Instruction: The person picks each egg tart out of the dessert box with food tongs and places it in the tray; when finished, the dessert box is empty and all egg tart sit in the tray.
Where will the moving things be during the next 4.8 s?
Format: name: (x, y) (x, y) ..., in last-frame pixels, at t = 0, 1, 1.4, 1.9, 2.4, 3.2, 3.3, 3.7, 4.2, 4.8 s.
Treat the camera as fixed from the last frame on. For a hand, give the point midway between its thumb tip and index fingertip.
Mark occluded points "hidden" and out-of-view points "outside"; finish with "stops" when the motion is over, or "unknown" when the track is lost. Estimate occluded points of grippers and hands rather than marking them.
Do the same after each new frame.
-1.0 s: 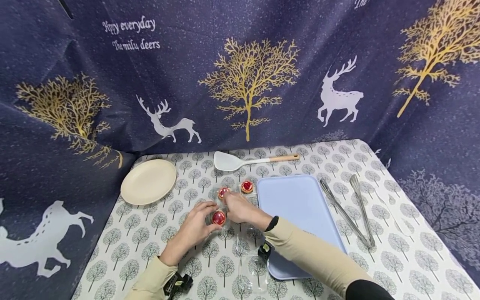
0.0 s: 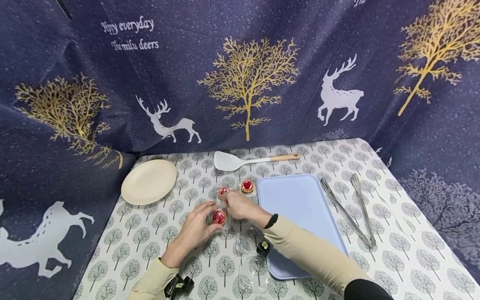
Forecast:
right hand: (228, 209) (224, 206) (223, 205) (228, 207) (229, 211) (226, 221) (227, 221) (229, 221) (231, 226) (229, 226)

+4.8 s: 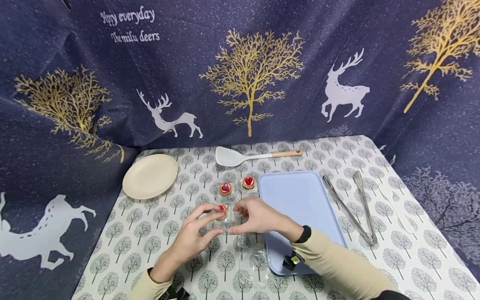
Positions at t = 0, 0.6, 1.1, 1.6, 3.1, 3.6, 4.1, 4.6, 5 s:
clear plastic dessert box lid: (222, 221) (222, 224) (223, 230) (222, 232) (222, 233) stops
left hand: (222, 224) (217, 224) (218, 229) (218, 233) stops
right hand: (230, 222) (227, 225) (225, 229) (226, 232) (228, 236) stops

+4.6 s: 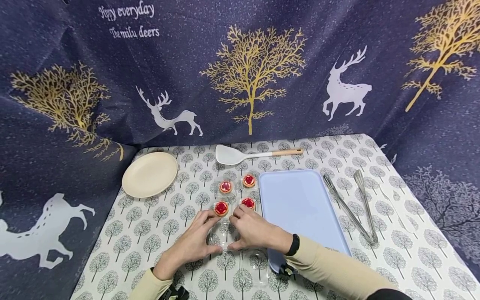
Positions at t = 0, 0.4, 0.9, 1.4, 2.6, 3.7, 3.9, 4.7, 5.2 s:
left hand: (221, 235) (221, 234) (221, 234) (219, 225) (221, 193) (224, 186) stops
right hand: (229, 237) (230, 238) (230, 237) (229, 213) (231, 182) (231, 178) (233, 180) (234, 178) (232, 176)

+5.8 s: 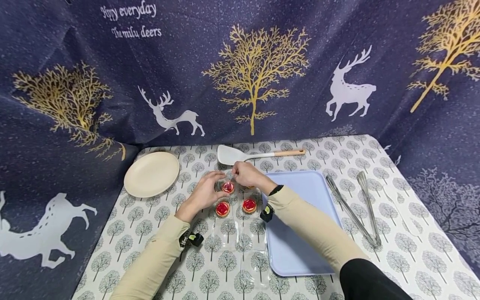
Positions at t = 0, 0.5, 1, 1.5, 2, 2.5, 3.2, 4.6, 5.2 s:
clear plastic dessert box lid: (228, 185) (228, 185) (228, 184) (227, 185) (227, 186) (227, 188) (228, 194) (229, 214) (229, 227)
left hand: (226, 186) (227, 185) (226, 183) (227, 184) (228, 187) (229, 190) (230, 195) (226, 212) (225, 227)
right hand: (233, 176) (235, 176) (234, 174) (234, 176) (234, 179) (233, 184) (234, 192) (235, 215) (232, 230)

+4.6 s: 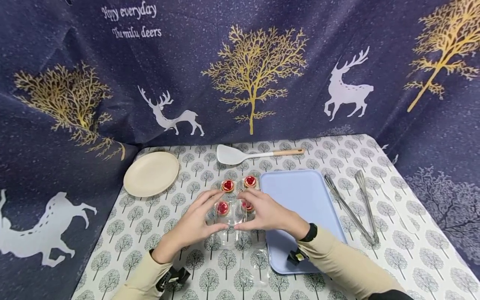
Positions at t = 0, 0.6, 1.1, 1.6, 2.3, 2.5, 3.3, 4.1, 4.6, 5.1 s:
clear plastic dessert box lid: (229, 212) (228, 225) (226, 237) (224, 246) (223, 259) (222, 260) (222, 264) stops
left hand: (225, 210) (224, 225) (224, 238) (222, 248) (221, 262) (221, 263) (221, 268) (221, 268) (219, 259) (226, 238)
right hand: (234, 213) (231, 228) (229, 239) (228, 249) (225, 262) (226, 263) (225, 268) (226, 268) (231, 255) (254, 229)

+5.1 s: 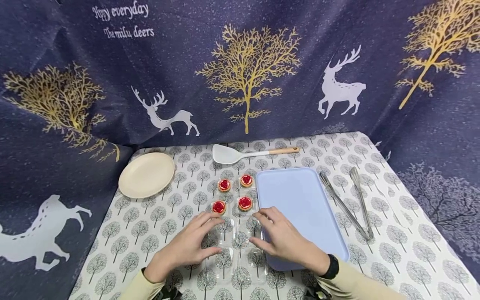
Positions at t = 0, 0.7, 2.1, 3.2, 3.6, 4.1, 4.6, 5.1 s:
metal food tongs: (353, 204) (353, 204) (353, 204) (353, 204) (353, 203) (354, 202) (349, 195) (339, 192)
left hand: (223, 237) (233, 215) (249, 204) stops
right hand: (250, 228) (288, 202) (340, 189) (348, 198) (349, 199) (351, 197) (347, 189) (334, 186)

